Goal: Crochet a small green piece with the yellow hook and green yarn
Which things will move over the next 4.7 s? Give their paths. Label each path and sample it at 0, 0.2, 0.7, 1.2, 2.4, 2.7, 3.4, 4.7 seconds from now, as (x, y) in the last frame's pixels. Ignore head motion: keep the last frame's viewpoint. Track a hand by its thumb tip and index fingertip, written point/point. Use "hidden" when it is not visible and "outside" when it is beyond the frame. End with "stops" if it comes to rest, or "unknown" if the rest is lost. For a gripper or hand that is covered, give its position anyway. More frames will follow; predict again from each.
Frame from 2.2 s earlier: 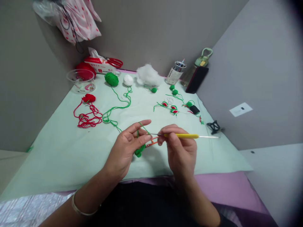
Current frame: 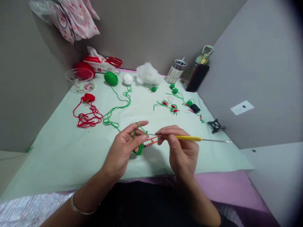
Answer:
yellow crochet hook: (188, 138) (188, 138) (187, 140) (185, 141) (141, 161) (140, 160) (148, 140) (166, 106)
small green crochet piece: (139, 149) (139, 149) (138, 150) (139, 152) (127, 156) (127, 154) (139, 135) (136, 130)
orange thread snips: (151, 143) (151, 143) (151, 143) (151, 143) (142, 137) (152, 131) (151, 117) (153, 131)
green yarn strand: (111, 117) (111, 117) (111, 118) (111, 117) (115, 113) (115, 112) (119, 108) (116, 111)
left hand: (150, 134)/(149, 122) (150, 134)/(149, 122) (151, 136)/(140, 112) (153, 138)/(137, 111) (144, 143)/(137, 116) (144, 141)/(138, 116) (155, 122)/(154, 109) (148, 116)/(143, 107)
right hand: (169, 133)/(162, 134) (168, 134)/(160, 133) (166, 137)/(158, 136) (163, 139)/(156, 138) (149, 139)/(146, 139) (149, 139)/(149, 129) (152, 118)/(149, 114) (161, 108)/(157, 111)

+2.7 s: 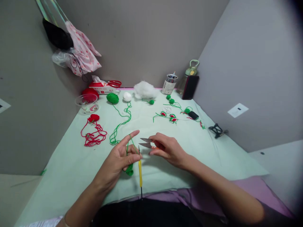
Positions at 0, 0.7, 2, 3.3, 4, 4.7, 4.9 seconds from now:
yellow crochet hook: (140, 173) (151, 153) (163, 120) (165, 130) (171, 118) stops
small green crochet piece: (129, 169) (137, 149) (137, 143) (138, 141) (134, 136) (136, 137) (137, 139)
orange thread snips: (151, 144) (149, 131) (153, 144) (153, 144) (144, 139) (150, 130) (149, 130)
left hand: (143, 154)/(138, 131) (152, 136)/(152, 123) (147, 130)/(142, 122) (145, 140)/(148, 143) (141, 125)/(141, 126) (142, 128)/(141, 122) (145, 131)/(144, 124)
right hand: (149, 152)/(148, 142) (150, 132)/(147, 128) (157, 121)/(154, 124) (150, 130)/(155, 137) (146, 146)/(146, 141) (150, 131)/(148, 132) (149, 132)/(148, 132)

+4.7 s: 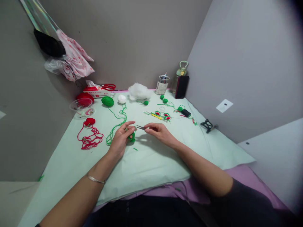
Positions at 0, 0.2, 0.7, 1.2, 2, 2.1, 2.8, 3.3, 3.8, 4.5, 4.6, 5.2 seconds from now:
small green crochet piece: (132, 137) (133, 139) (134, 139) (133, 140) (154, 124) stops
green yarn strand: (114, 129) (114, 129) (114, 128) (114, 128) (120, 117) (114, 122) (114, 122) (114, 122) (114, 114) (123, 114) (124, 114) (116, 127)
left hand: (136, 128)/(135, 122) (139, 130)/(138, 124) (140, 130)/(138, 124) (139, 130)/(138, 124) (132, 127)/(131, 120) (131, 126)/(129, 118) (135, 134)/(139, 127) (131, 135)/(137, 131) (116, 114)/(126, 125) (131, 112)/(136, 123) (135, 115)/(137, 122) (133, 123)/(134, 122)
right hand: (144, 130)/(143, 131) (143, 131)/(142, 132) (144, 131)/(143, 133) (147, 127)/(146, 125) (156, 119)/(151, 117) (157, 117)/(153, 117) (104, 81)/(103, 82) (79, 62)/(79, 63) (104, 70)/(110, 75) (139, 128)/(140, 127) (141, 124)/(142, 125) (135, 129)/(138, 129)

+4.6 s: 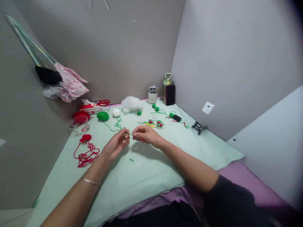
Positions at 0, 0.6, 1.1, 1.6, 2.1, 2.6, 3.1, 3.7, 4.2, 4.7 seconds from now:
green yarn strand: (116, 127) (110, 140) (110, 142) stops
left hand: (127, 127)/(129, 133) (126, 134)/(128, 133) (127, 137)/(130, 130) (128, 139)/(130, 130) (129, 140)/(131, 131) (130, 140)/(131, 131) (129, 139)/(131, 132) (129, 138)/(126, 142) (126, 137)/(124, 140) (127, 136)/(126, 140)
right hand: (132, 135)/(134, 136) (128, 140)/(130, 140) (130, 136)/(130, 137) stops

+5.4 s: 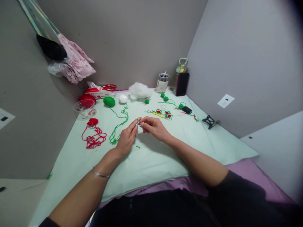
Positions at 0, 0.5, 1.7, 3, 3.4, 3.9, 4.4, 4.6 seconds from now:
left hand: (138, 126)/(141, 119) (139, 127)/(141, 119) (139, 128)/(140, 119) (137, 127)/(140, 122) (137, 124)/(135, 124) (137, 125)/(140, 119) (135, 121)/(138, 121) (136, 121)/(135, 123)

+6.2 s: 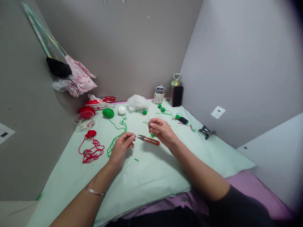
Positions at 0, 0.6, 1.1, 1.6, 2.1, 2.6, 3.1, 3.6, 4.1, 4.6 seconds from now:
left hand: (136, 135)/(135, 137) (136, 135)/(135, 138) (136, 136)/(136, 138) (136, 135)/(135, 138) (137, 136)/(136, 138) (137, 136)/(136, 138) (137, 136)/(136, 138) (138, 138)/(138, 142) (136, 143)/(141, 151) (136, 134)/(140, 140)
right hand: (149, 125)/(151, 123) (149, 125)/(150, 123) (150, 124)/(152, 122) (150, 124)/(152, 122) (150, 124)/(152, 122) (150, 124)/(151, 122) (150, 124)/(150, 120) (148, 126)/(147, 124) (136, 140)/(138, 143) (134, 142)/(136, 142)

